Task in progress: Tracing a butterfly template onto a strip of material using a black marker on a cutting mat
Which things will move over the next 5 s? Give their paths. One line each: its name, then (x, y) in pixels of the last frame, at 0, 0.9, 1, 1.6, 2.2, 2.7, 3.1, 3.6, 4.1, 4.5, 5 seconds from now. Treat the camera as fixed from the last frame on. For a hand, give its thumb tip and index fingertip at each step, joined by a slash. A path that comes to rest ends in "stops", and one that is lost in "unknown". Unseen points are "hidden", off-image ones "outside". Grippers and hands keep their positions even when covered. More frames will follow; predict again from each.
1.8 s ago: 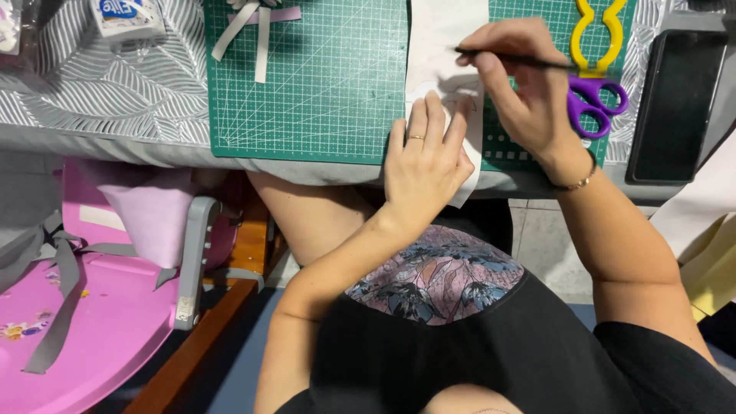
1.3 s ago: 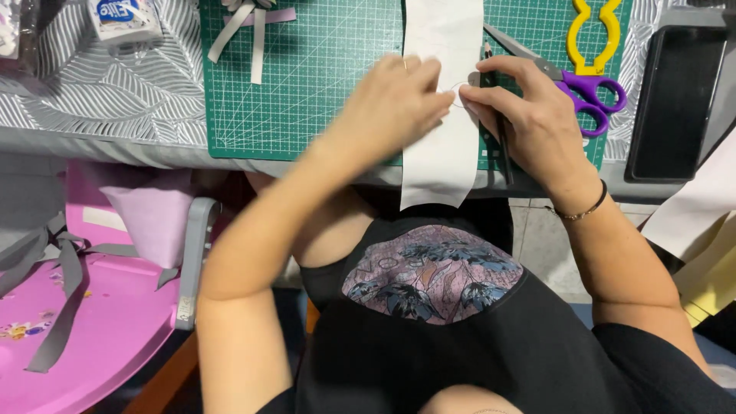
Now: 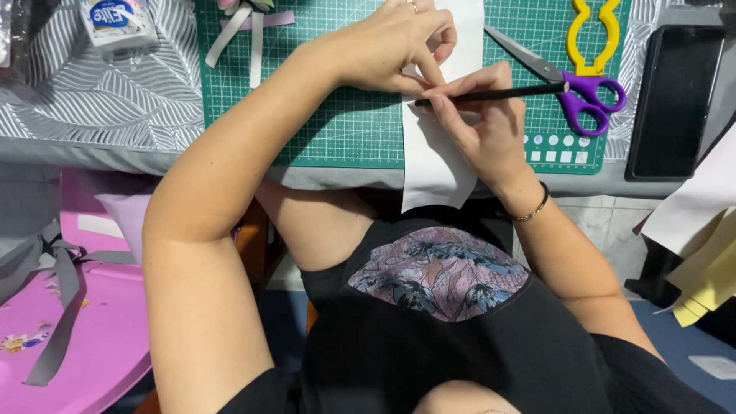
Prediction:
black pencil: (490, 95) (521, 79) (519, 86) (525, 96) (556, 79) (591, 80) (563, 93) (563, 103) (573, 116) (586, 118) (528, 166)
small white paper bow template: (425, 101) (425, 101) (425, 101) (425, 101) (425, 101) (425, 101) (425, 101) (425, 101) (455, 95) (453, 105) (469, 159)
left hand: (437, 98)/(432, 96) (438, 103)/(450, 100) (435, 103)/(450, 98) (434, 101)/(453, 96) (436, 102)/(452, 100) (438, 102)/(455, 99) (439, 103)/(453, 101) (442, 102)/(455, 100) (444, 94)/(454, 93) (425, 117)/(423, 87) (447, 167)/(434, 162)
right hand: (436, 98)/(453, 86) (462, 89)/(486, 82) (463, 92)/(485, 83) (469, 93)/(491, 87) (494, 87)/(517, 84) (522, 75)/(550, 79) (506, 83)/(527, 86) (507, 91)/(527, 98) (542, 85)/(550, 71) (557, 85)/(567, 69) (469, 159)/(480, 138)

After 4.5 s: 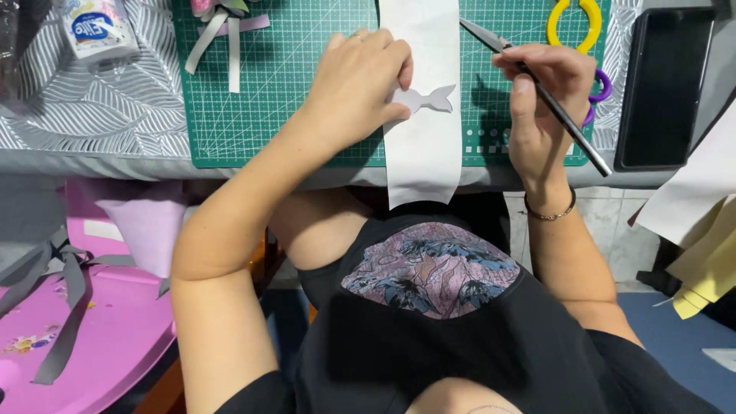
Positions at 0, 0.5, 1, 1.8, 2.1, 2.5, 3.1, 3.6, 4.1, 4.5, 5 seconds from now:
black pencil: (555, 109) (503, 160) (501, 141) (512, 135) (512, 129) (510, 129) (505, 129) (502, 137) (562, 119) (499, 70) (492, 83)
small white paper bow template: (422, 100) (430, 151) (429, 127) (426, 125) (425, 124) (422, 122) (422, 122) (420, 120) (411, 121) stops
left hand: (406, 113)/(400, 83) (420, 163)/(407, 159) (397, 155)/(386, 145) (404, 152)/(404, 133) (399, 145)/(398, 129) (394, 136)/(394, 129) (391, 132)/(394, 129) (441, 157)/(438, 130) (443, 171)/(446, 126) (443, 175)/(441, 141) (443, 174)/(437, 148)
right hand: (525, 76)/(534, 60) (445, 155)/(455, 133) (452, 125)/(450, 106) (460, 125)/(463, 116) (462, 117)/(463, 115) (462, 116)/(461, 116) (463, 118)/(457, 121) (479, 130)/(454, 125) (575, 100)/(517, 94) (436, 89)/(468, 73) (439, 94)/(461, 86)

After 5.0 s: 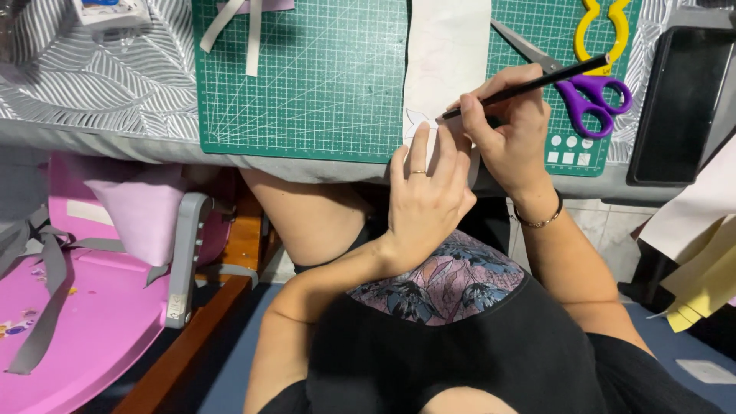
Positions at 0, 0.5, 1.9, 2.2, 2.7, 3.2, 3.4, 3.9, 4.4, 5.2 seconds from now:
black pencil: (522, 89) (510, 98) (486, 94) (484, 95) (477, 91) (527, 85) (523, 87) (537, 91) (556, 120) (562, 125)
left hand: (459, 178)/(455, 150) (459, 177)/(449, 163) (460, 179)/(452, 163) (459, 178)/(452, 158) (459, 177)/(449, 162) (459, 179)/(461, 143) (459, 177)/(461, 142) (457, 177)/(461, 134) (460, 175)/(466, 129) (460, 172)/(466, 129)
right hand: (465, 95)/(489, 89) (454, 103)/(476, 97) (431, 101)/(449, 98) (428, 104)/(450, 100) (419, 97)/(439, 89) (468, 91)/(482, 86) (464, 94)/(484, 88) (481, 89)/(497, 86) (497, 109)/(516, 111) (504, 107)/(521, 118)

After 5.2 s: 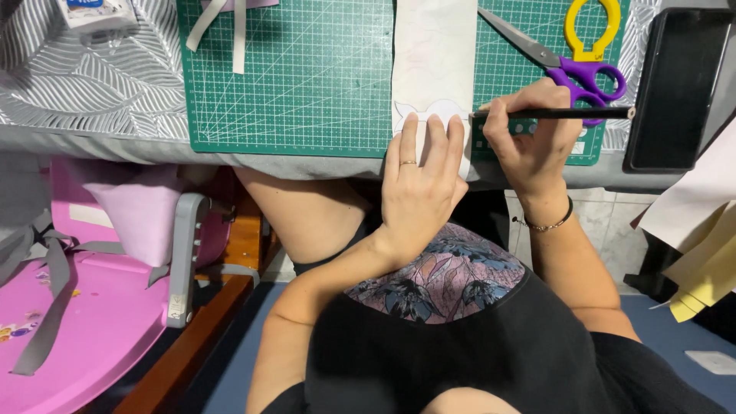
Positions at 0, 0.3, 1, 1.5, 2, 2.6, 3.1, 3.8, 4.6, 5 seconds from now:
black pencil: (551, 113) (551, 116) (553, 112) (575, 125) (501, 127) (508, 114) (478, 108) (465, 123) (511, 113) (501, 116)
left hand: (450, 164)/(454, 120) (449, 163)/(455, 121) (447, 163)/(454, 121) (449, 165)/(455, 123) (426, 120)/(437, 117) (425, 121)/(441, 119) (422, 112)/(427, 119) (422, 119)/(418, 119) (424, 122)/(434, 120) (423, 122)/(435, 118)
right hand: (492, 97)/(510, 108) (494, 99)/(513, 113) (497, 98)/(514, 112) (505, 108)/(515, 100) (471, 116)/(466, 119) (491, 146)/(476, 104) (423, 107)/(443, 102) (408, 121)/(427, 118) (454, 105)/(476, 109) (444, 110)/(466, 110)

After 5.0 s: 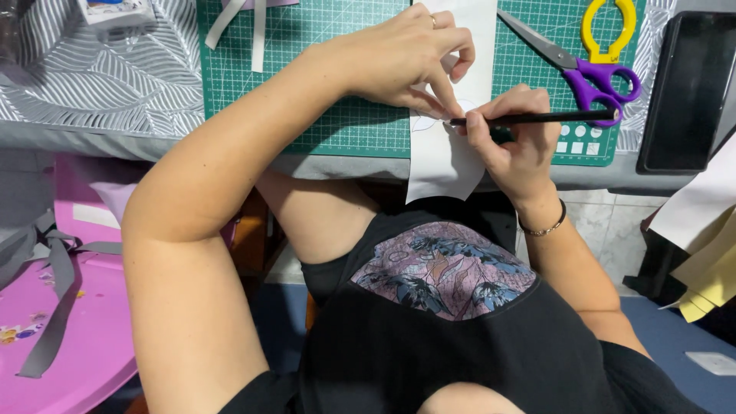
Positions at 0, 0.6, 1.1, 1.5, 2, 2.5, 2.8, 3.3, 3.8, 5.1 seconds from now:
black pencil: (530, 118) (515, 123) (494, 125) (544, 107) (535, 118) (565, 85) (578, 81) (607, 96) (542, 119) (507, 54)
small white paper bow template: (443, 118) (443, 118) (443, 118) (443, 118) (443, 118) (443, 118) (443, 118) (443, 118) (443, 118) (444, 67)
left hand: (447, 124)/(459, 120) (448, 122)/(458, 122) (445, 120)/(441, 122) (447, 121)/(452, 122) (448, 124)/(458, 124) (449, 124)/(460, 120) (448, 122)/(462, 121) (454, 121)/(459, 123) (416, 22)/(382, 12) (436, 2)/outside
right hand: (471, 111)/(494, 112) (455, 117)/(479, 118) (435, 125)/(453, 122) (480, 101)/(507, 104) (474, 115)/(500, 116) (502, 96)/(523, 96) (509, 89)/(536, 90) (554, 83)/(573, 79) (477, 135)/(494, 102) (476, 80)/(479, 52)

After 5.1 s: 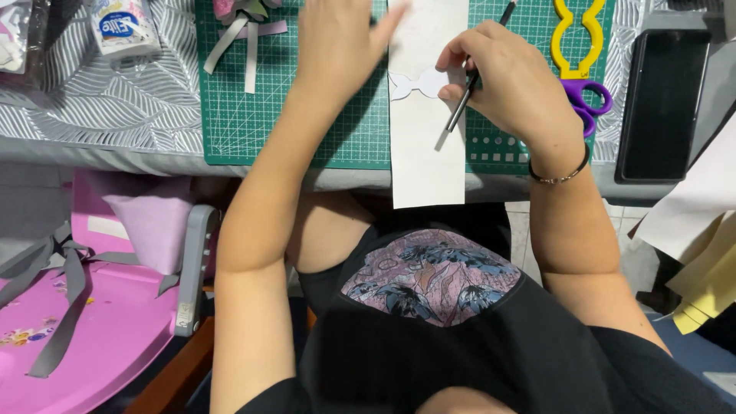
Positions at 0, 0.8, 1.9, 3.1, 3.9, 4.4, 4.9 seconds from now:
black pencil: (476, 71) (514, 102) (484, 112) (497, 102) stops
small white paper bow template: (421, 84) (444, 37) (427, 111) (425, 97) stops
long white strip of material: (428, 101) (425, 86) stops
left hand: (407, 27)/(389, 6) (443, 50)/(442, 47) (433, 173)/(418, 127) (458, 202)/(409, 112) (465, 191)/(410, 110) (470, 184)/(418, 107) (475, 182)/(422, 106)
right hand: (450, 95)/(449, 70) (468, 81)/(487, 36) (449, 103)/(441, 100) (443, 113)/(452, 80) (453, 105)/(451, 95) stops

